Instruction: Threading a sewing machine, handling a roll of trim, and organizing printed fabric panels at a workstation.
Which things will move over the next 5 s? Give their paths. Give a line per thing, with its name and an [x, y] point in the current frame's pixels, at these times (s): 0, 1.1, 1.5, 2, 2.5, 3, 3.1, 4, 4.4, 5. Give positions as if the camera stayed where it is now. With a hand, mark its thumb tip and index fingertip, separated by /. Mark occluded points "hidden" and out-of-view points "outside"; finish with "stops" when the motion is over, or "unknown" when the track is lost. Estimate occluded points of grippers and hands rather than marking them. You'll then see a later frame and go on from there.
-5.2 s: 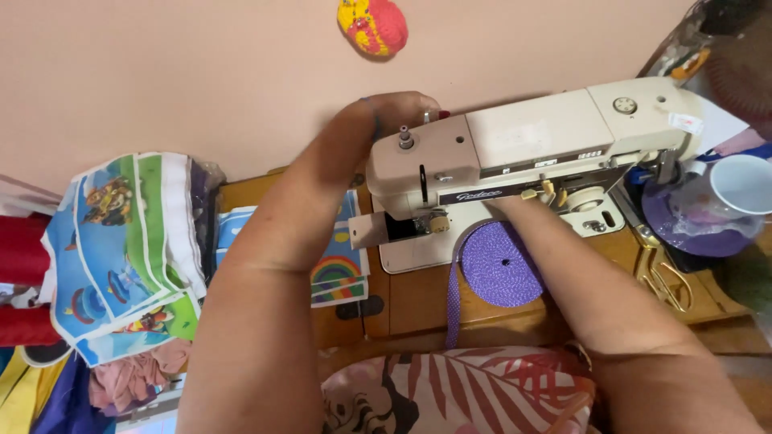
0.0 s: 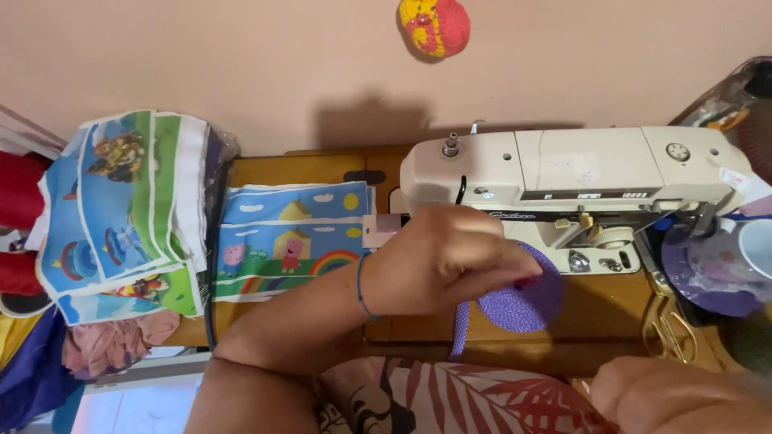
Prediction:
left hand: [522, 274]/[539, 267] [444, 111]/[459, 96] [448, 114]/[464, 103] [450, 114]/[467, 110] [453, 114]/[468, 110] [453, 113]/[467, 109] [454, 113]/[468, 108] [460, 113]/[471, 111] stops

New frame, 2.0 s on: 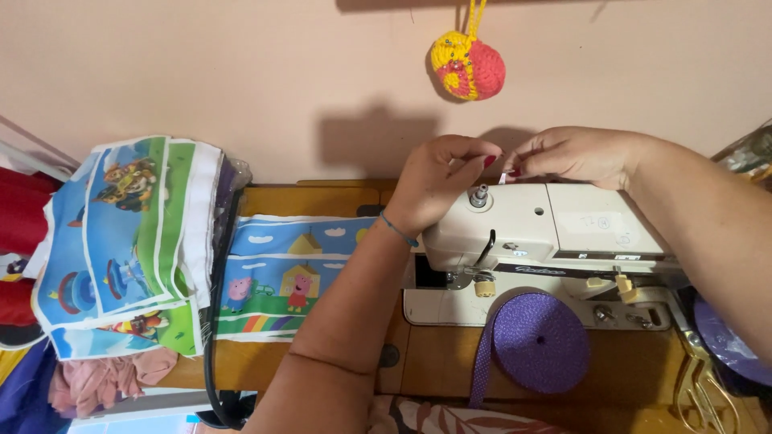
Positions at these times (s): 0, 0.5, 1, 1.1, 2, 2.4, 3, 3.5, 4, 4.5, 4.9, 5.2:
thin sewing thread: [502, 169] [502, 168] [502, 168] [503, 168] [501, 167] [502, 166] [501, 165] [506, 163] [516, 218] [518, 238] [517, 246] [514, 249]
left hand: [479, 161]/[497, 157] [482, 160]/[497, 156] [482, 160]/[497, 156] [483, 160]/[498, 155] [490, 161]/[502, 159] [492, 160]/[503, 152] [492, 161]/[500, 152] [502, 161]/[503, 159] [516, 223]/[522, 232] [508, 273]/[505, 254] [511, 267]/[509, 254] [511, 267]/[506, 257]
right hand: [516, 180]/[496, 190] [517, 180]/[496, 187] [518, 180]/[500, 188] [516, 179]/[499, 189] [518, 177]/[498, 187] [510, 178]/[504, 192] [507, 177]/[501, 189] [517, 175]/[500, 178] [531, 226]/[534, 210] [536, 265]/[529, 261] stops

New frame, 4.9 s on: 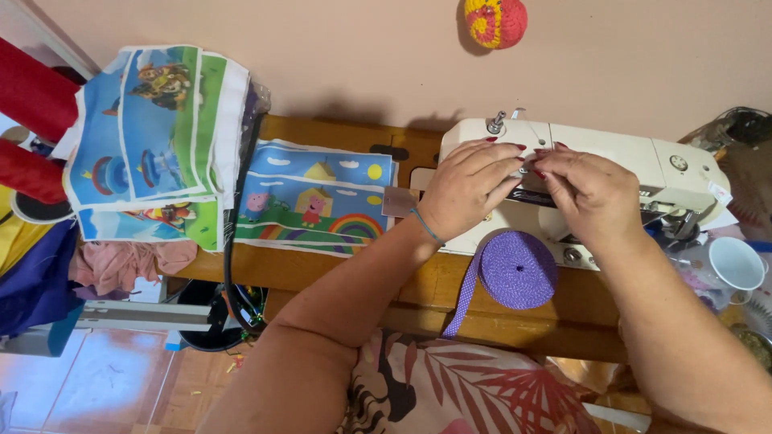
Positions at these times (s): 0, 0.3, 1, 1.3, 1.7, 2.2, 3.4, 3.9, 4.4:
thin sewing thread: [530, 157] [527, 159] [525, 169] [488, 189] [497, 205] [496, 202] [493, 202] [475, 208] [505, 207]
left hand: [521, 176]/[522, 164] [522, 175]/[520, 165] [502, 173]/[508, 169] [464, 201]/[469, 209] [476, 236]/[460, 250] [481, 221]/[479, 225] [478, 223]/[471, 232] [459, 211]/[464, 219] [496, 215]/[491, 224]
right hand: [542, 170]/[536, 165] [540, 170]/[534, 167] [550, 175]/[544, 147] [542, 184]/[522, 151] [542, 178]/[522, 152] [547, 183]/[525, 153] stops

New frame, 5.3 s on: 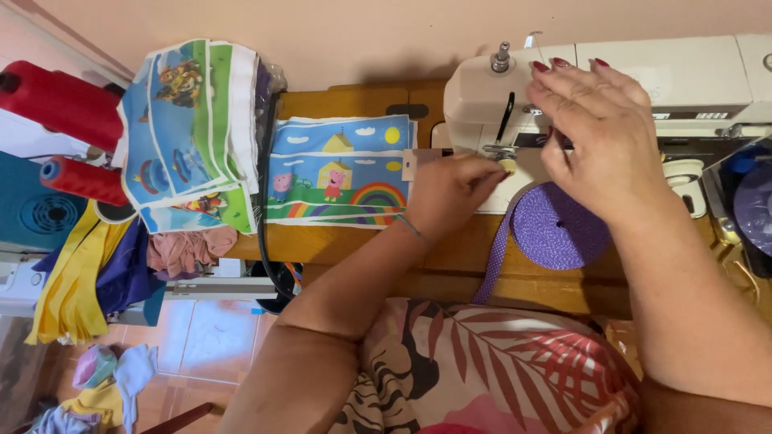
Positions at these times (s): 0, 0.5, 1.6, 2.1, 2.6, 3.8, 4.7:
thin sewing thread: [508, 160] [483, 158] [494, 73] [494, 73] [494, 73] [502, 94] [508, 90]
left hand: [502, 171]/[503, 174] [468, 161]/[461, 175] [371, 323]/[415, 326] [358, 334]/[402, 329] [234, 309]/[243, 287] [478, 126]/[478, 112] [488, 128]/[499, 90]

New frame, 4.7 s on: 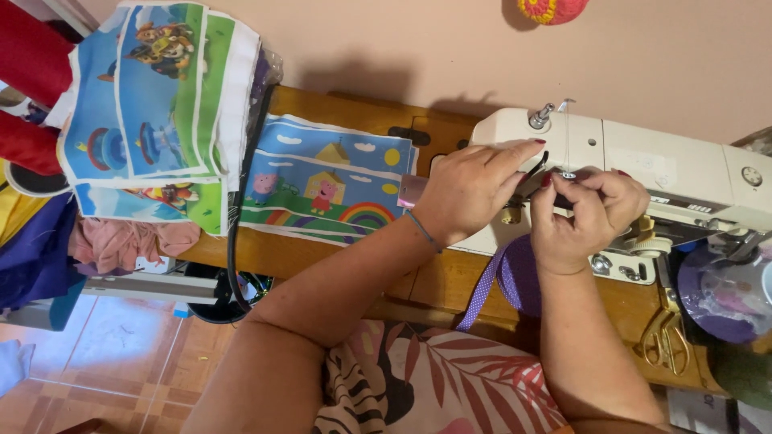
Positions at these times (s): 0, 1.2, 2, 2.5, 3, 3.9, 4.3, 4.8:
thin sewing thread: [564, 151] [539, 167] [497, 194] [496, 186] [493, 187] [494, 185] [504, 203] [489, 194]
left hand: [516, 176]/[538, 144] [519, 176]/[527, 172] [457, 214]/[459, 216] [456, 202]/[460, 209] [439, 190]/[448, 193] [466, 201]/[465, 202] [498, 215]/[494, 222] [452, 196]/[447, 207]
right hand: [562, 176]/[556, 186] [537, 159]/[547, 155] [462, 279]/[464, 271] [516, 263]/[518, 241] [491, 240]/[489, 204] [510, 281]/[510, 255] [512, 286]/[515, 254] [513, 286]/[516, 253]

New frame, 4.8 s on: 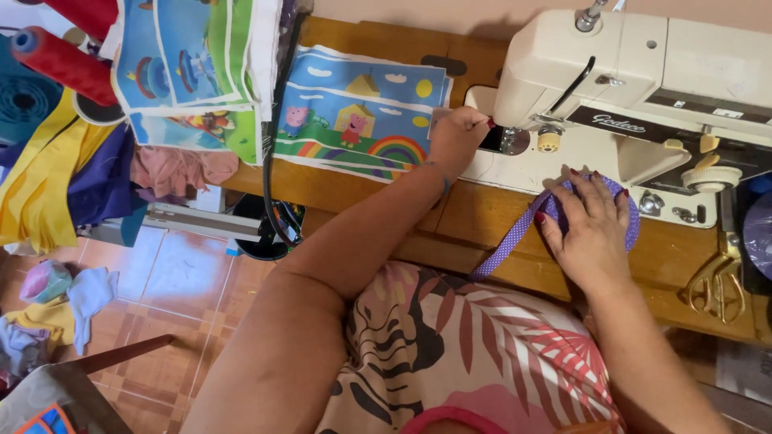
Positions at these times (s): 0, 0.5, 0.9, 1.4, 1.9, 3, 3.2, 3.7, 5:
thin sewing thread: [525, 118] [524, 123] [516, 135] [518, 135] [517, 134] [509, 130] [508, 127] [511, 127] [522, 152]
left hand: [485, 125]/[480, 137] [501, 131]/[497, 127] [493, 139]/[490, 146] [508, 119]/[498, 106] [508, 126]/[496, 127] [504, 130]/[492, 140] [505, 124]/[493, 128] [506, 120]/[499, 117] [514, 152]/[519, 149]
right hand: [544, 218]/[551, 184] [545, 218]/[551, 185] [532, 163]/[536, 164] [529, 159]/[531, 157] [530, 161]/[529, 159] [529, 158]/[518, 142] [530, 155]/[514, 132] [527, 145]/[521, 129] [528, 159]/[530, 151]

